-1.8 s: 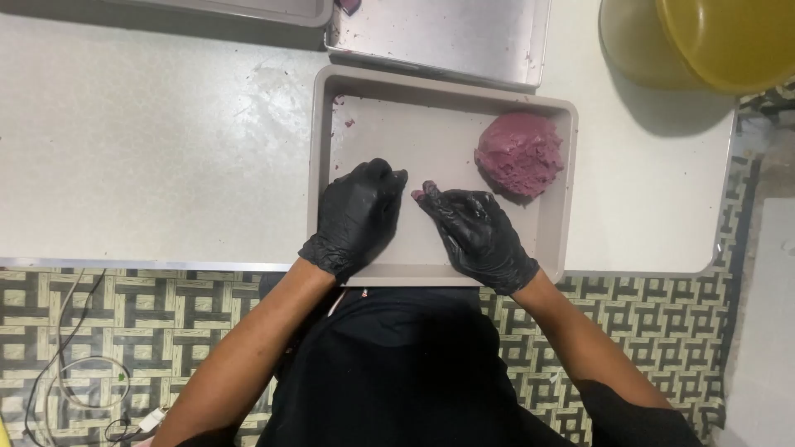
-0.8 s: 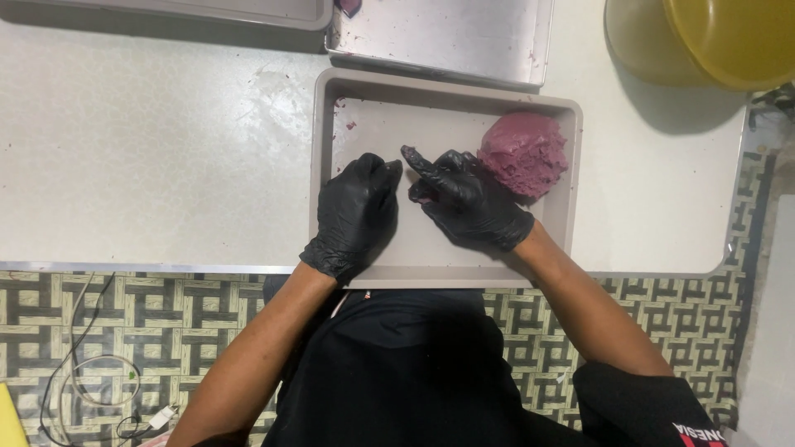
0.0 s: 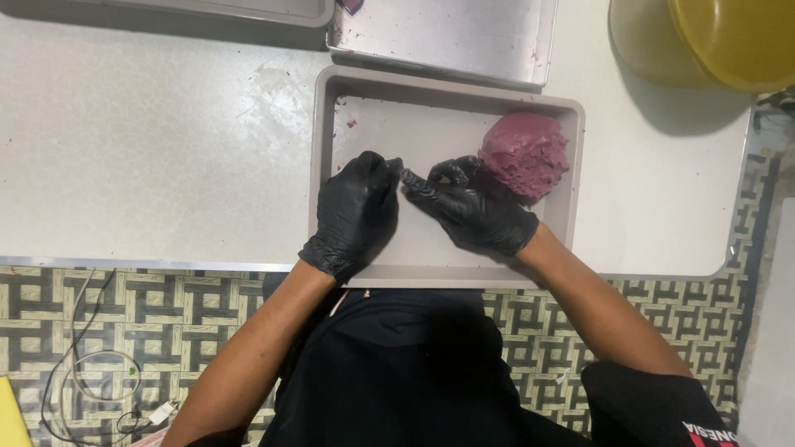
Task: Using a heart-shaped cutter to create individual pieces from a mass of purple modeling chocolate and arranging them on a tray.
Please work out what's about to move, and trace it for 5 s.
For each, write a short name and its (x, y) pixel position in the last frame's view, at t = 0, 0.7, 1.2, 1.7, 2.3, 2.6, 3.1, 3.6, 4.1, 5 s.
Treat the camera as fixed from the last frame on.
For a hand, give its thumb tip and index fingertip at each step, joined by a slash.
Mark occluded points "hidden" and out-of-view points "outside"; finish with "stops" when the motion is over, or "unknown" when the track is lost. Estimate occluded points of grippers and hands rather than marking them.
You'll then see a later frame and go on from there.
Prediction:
right hand: (426, 199)/(400, 178) (437, 213)/(419, 202) (420, 186)/(437, 129) (423, 187)/(436, 135) (421, 189)/(429, 146) (424, 198)/(437, 150) (416, 196)/(433, 154) (446, 193)/(463, 146) (463, 218)/(440, 197) (444, 211)/(422, 188)

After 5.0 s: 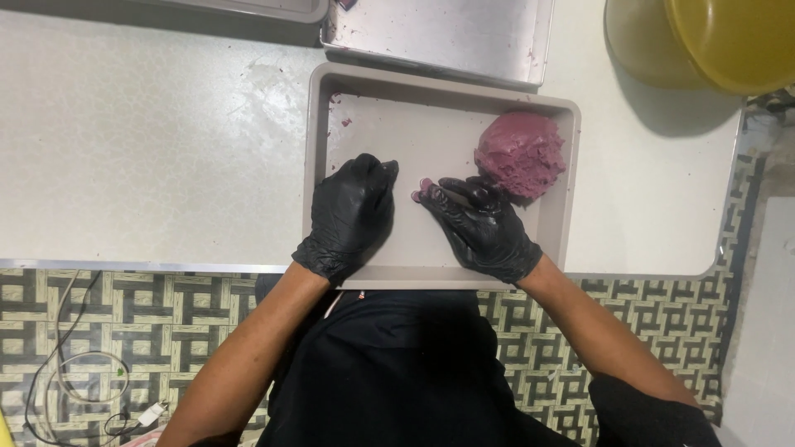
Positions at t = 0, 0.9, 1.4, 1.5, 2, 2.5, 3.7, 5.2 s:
left hand: (386, 181)/(390, 180) (388, 178)/(392, 179) (387, 178)/(390, 178) (387, 181)/(391, 179) (402, 209)/(409, 186) (409, 218)/(408, 201) (410, 201)/(408, 199) (408, 197)/(410, 200)
right hand: (440, 212)/(419, 189) (434, 220)/(422, 187) (428, 231)/(410, 203) (429, 231)/(411, 202) (441, 207)/(439, 170) (438, 213)/(437, 196) (429, 200)/(417, 162) (428, 202)/(424, 151)

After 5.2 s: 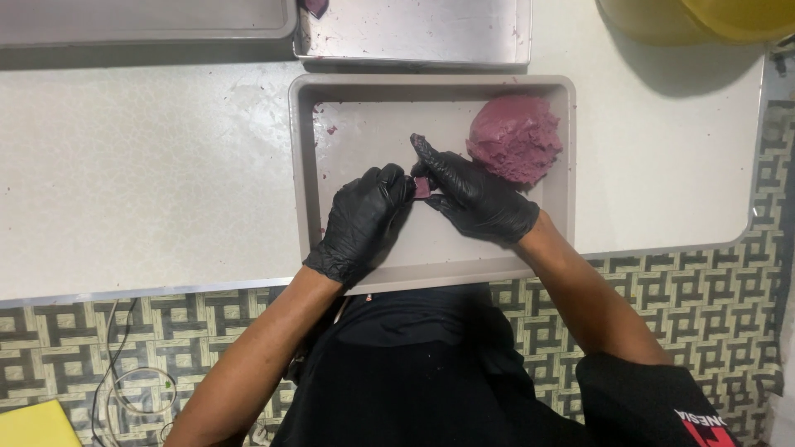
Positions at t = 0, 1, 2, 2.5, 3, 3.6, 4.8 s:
heart-shaped metal cutter: (420, 187) (376, 142) (382, 149) (385, 147) (384, 148) (336, 134) (343, 126)
purple chocolate heart: (421, 187) (413, 190) (411, 192) (409, 195) (410, 207) (409, 157) outside
left hand: (402, 199)/(404, 202) (384, 148)/(393, 161) (382, 149)/(386, 163) (381, 152)/(382, 164) (391, 148)/(392, 161) (326, 144)/(336, 153) (328, 140)/(339, 146)
right hand: (423, 201)/(411, 151) (434, 187)/(433, 135) (425, 196)/(411, 164) (428, 197)/(418, 151) (416, 212)/(415, 152) (403, 167)/(414, 104) outside

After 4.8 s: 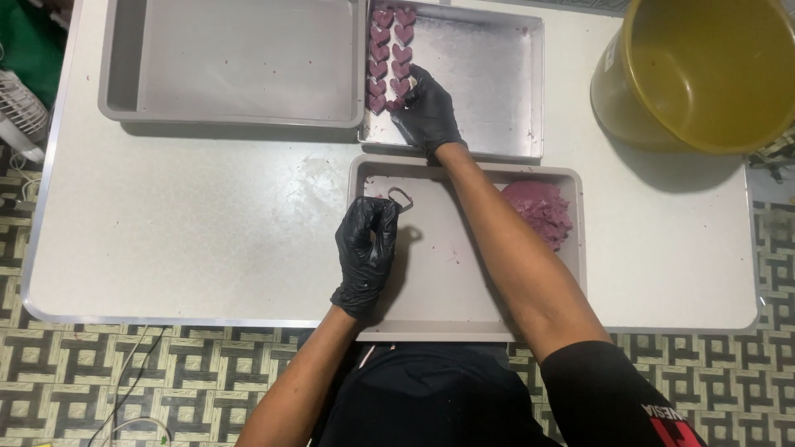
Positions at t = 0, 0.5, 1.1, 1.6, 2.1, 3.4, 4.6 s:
heart-shaped metal cutter: (400, 199) (400, 200) (402, 201) (405, 203) (404, 208) (451, 240) (449, 240)
left hand: (385, 208)/(393, 214) (385, 208)/(390, 220) (388, 210)/(393, 217) (391, 211)/(396, 221) (392, 215)/(397, 222) (450, 245)/(438, 259) (444, 243)/(430, 257)
right hand: (396, 106)/(396, 74) (397, 102)/(420, 74) (402, 88)/(422, 103) (422, 96)/(414, 77) (446, 153)/(444, 148) (528, 265)/(574, 219) (546, 252)/(559, 245)

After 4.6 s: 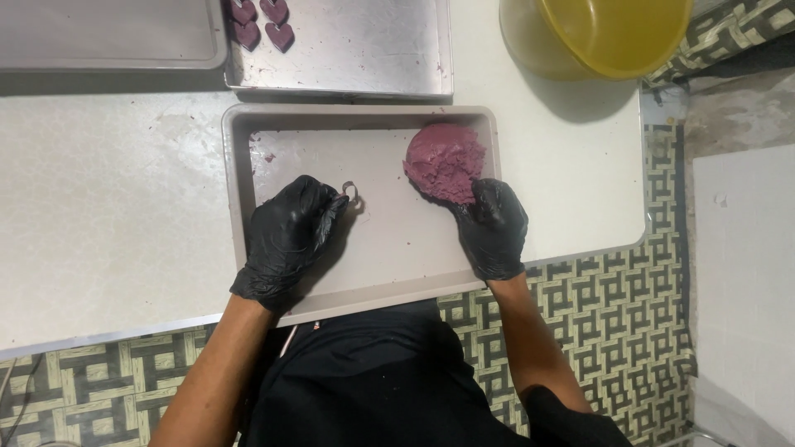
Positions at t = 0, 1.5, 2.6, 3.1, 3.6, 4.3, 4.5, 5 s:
heart-shaped metal cutter: (349, 192) (354, 192) (356, 196) (363, 219) (356, 224) (363, 225) stops
small ragged purple chocolate chunk: hidden (468, 197) (475, 203) (494, 217) (396, 230) (378, 220) (376, 221) (368, 222)
left hand: (344, 196)/(330, 214) (351, 196)/(340, 214) (351, 199)/(336, 218) (354, 223)/(348, 227) (349, 235)/(345, 229) stops
right hand: (457, 192)/(469, 183) (446, 203)/(465, 188) (460, 210)/(477, 191) (499, 223)/(498, 198) (387, 237)/(387, 213) (366, 226)/(366, 208) (361, 228)/(358, 212) (364, 224)/(364, 215)

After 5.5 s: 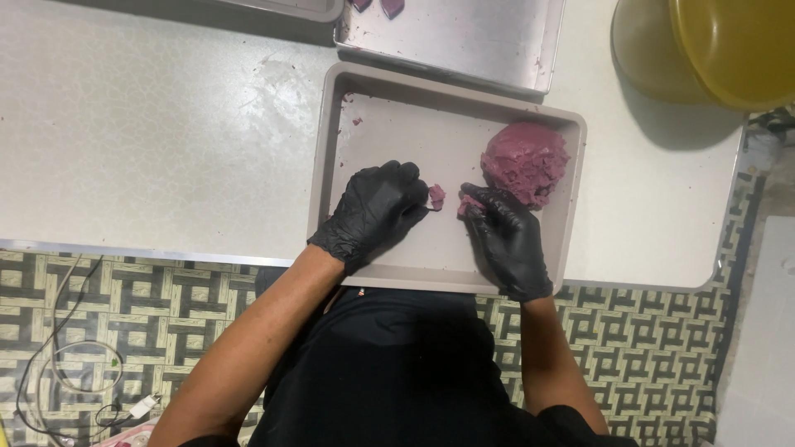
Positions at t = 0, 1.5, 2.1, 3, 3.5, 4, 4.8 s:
right hand: (460, 206)/(459, 190) (430, 202)/(434, 199) (435, 204)/(440, 193) (436, 207)/(430, 198) (441, 212)/(444, 204) (433, 221)/(442, 209) (438, 217)/(445, 189)

